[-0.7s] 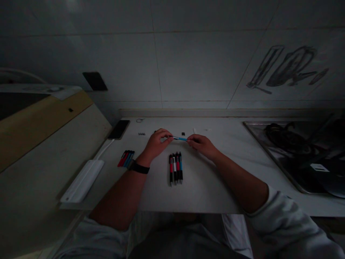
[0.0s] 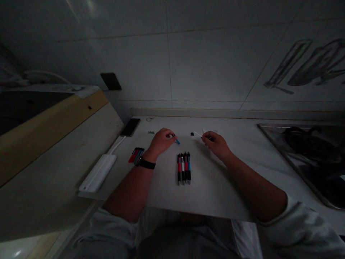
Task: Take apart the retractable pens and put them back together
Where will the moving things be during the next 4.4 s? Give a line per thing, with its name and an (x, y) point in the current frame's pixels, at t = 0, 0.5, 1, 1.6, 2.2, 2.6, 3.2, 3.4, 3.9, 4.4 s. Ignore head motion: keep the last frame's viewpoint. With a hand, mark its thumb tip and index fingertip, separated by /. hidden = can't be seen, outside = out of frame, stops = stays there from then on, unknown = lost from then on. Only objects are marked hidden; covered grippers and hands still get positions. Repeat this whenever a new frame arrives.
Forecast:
blue pen barrel: (176, 140) (175, 137) (157, 139) (142, 156) (140, 153) (141, 152) (143, 155) stops
black pen grip section: (209, 139) (209, 139) (207, 139) (204, 142) (204, 143) (204, 144) (197, 145) (197, 140) (187, 142) (186, 141)
white ink refill: (199, 135) (199, 135) (198, 136) (194, 139) (193, 141) (193, 142) (200, 133) (204, 133) (206, 133) (212, 128)
left hand: (176, 137)/(175, 137) (175, 135)/(174, 134) (158, 132)/(155, 130) (148, 149)/(149, 147) (146, 151)/(147, 149) (146, 150)/(147, 149) (191, 145)/(189, 141) (196, 146)/(195, 140) (190, 144)/(188, 142) (189, 143)/(187, 141)
right hand: (202, 138)/(203, 139) (201, 138)/(202, 140) (200, 138)/(201, 140) (198, 142)/(197, 143) (197, 143)/(196, 144) (197, 143)/(196, 144) (198, 139)/(198, 140) (200, 137)/(201, 139) (204, 133)/(205, 136) (210, 129)/(210, 131)

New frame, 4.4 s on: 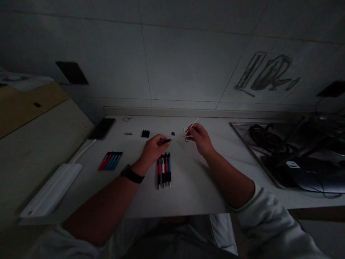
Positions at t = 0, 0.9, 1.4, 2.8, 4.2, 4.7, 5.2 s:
black pen grip section: (166, 141) (164, 141) (165, 142) (151, 127) (147, 124) (145, 123) (143, 122)
white ink refill: (190, 127) (190, 136) (188, 137) hidden hidden hidden (186, 135)
left hand: (169, 143)/(167, 141) (168, 143)/(167, 140) (169, 143)/(168, 141) (152, 128)/(152, 122) (147, 126)/(151, 125) (146, 126)/(149, 124) (144, 124)/(147, 124)
right hand: (189, 129)/(189, 130) (191, 138)/(188, 137) (183, 138)/(181, 136) (179, 132)/(177, 132) (177, 132)/(176, 132) (178, 132)/(176, 132) (158, 140)/(155, 139)

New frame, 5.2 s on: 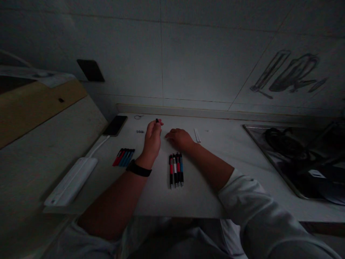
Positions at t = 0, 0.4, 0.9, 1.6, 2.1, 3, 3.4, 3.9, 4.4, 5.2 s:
black pen grip section: (157, 121) (158, 122) (162, 124) (163, 124) (163, 124) (165, 125) stops
left hand: (158, 123)/(161, 122) (159, 124)/(162, 123) (163, 126)/(165, 125) (164, 127)/(166, 126) (164, 126)/(166, 126) (166, 127)/(169, 127) stops
right hand: (169, 139)/(166, 138) (181, 127)/(178, 127) (220, 125)/(216, 122) (215, 132)/(210, 128) (214, 132)/(210, 128) (215, 132)/(211, 129) (216, 132)/(211, 128) (214, 132)/(212, 129) (216, 133)/(214, 130) (217, 134)/(215, 132)

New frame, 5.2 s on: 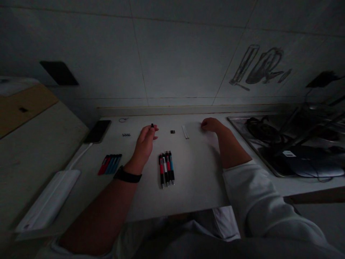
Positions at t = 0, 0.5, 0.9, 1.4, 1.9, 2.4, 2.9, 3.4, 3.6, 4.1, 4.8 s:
black pen grip section: (153, 126) (163, 138) (167, 142) (172, 138) (171, 138) (171, 138) (172, 137) (173, 136) (171, 137) (170, 140) (168, 143)
silver pen tip: hidden hidden (172, 141) (166, 138) (165, 138) (166, 139) (166, 138) (163, 136) (140, 130) hidden hidden
left hand: (153, 128)/(156, 128) (167, 140)/(167, 139) (170, 145)/(170, 141) (166, 140)/(167, 139) (166, 140)/(167, 140) (167, 140)/(167, 139) (167, 139)/(167, 141) (161, 134)/(163, 139) (142, 132)/(142, 131) (131, 133)/(132, 135) (132, 135)/(136, 130)
right hand: (204, 128)/(202, 127) (175, 130)/(176, 133) (172, 140)/(173, 143) (176, 136)/(177, 142) (175, 138)/(176, 138) (175, 137)/(176, 142) (175, 138)/(174, 137) (176, 138)/(175, 135) (175, 139)/(173, 136) (173, 141)/(172, 139) (171, 143)/(169, 141)

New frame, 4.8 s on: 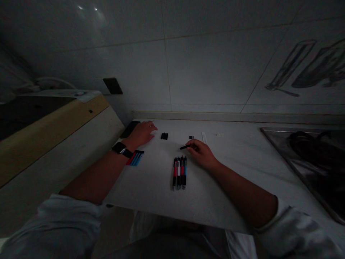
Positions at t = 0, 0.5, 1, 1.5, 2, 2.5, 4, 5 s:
black pen grip section: (184, 147) (184, 152) (170, 134) stops
blue pen barrel: (185, 168) (185, 168) (185, 168) (185, 168) (185, 168) (189, 169) (186, 140) (184, 140)
black pen grip section: (184, 181) (184, 181) (184, 181) (184, 181) (184, 181) (189, 181) (197, 142) (196, 141)
left hand: (154, 136)/(158, 132) (182, 157)/(190, 149) (169, 139)/(172, 132) (167, 140)/(170, 135) (170, 139)/(172, 131) (177, 140)/(180, 135) (178, 141)/(178, 139) (178, 140)/(178, 139)
right hand: (188, 148)/(186, 146) (186, 150)/(186, 150) (188, 147)/(187, 150) (188, 149)/(186, 151) (187, 152)/(184, 153) (187, 161)/(187, 162) (197, 143)/(196, 143) (196, 144)/(199, 138)

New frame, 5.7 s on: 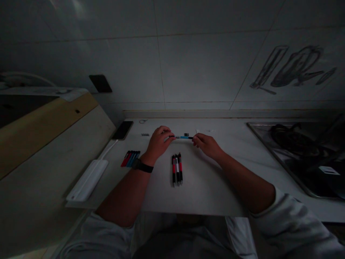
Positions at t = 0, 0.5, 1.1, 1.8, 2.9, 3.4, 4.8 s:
blue pen barrel: (181, 137) (180, 137) (181, 138) (171, 141) (141, 156) (139, 154) (139, 159)
black pen grip section: (192, 138) (192, 139) (195, 140) (203, 138) (198, 142) (198, 142) (179, 140)
white ink refill: hidden hidden hidden (193, 136) (188, 141) (187, 142) (195, 135)
left hand: (174, 138)/(174, 137) (175, 138)/(175, 137) (175, 138)/(175, 136) (169, 140)/(170, 134) (145, 153)/(145, 152) (143, 153)/(143, 152) (182, 142)/(181, 139)

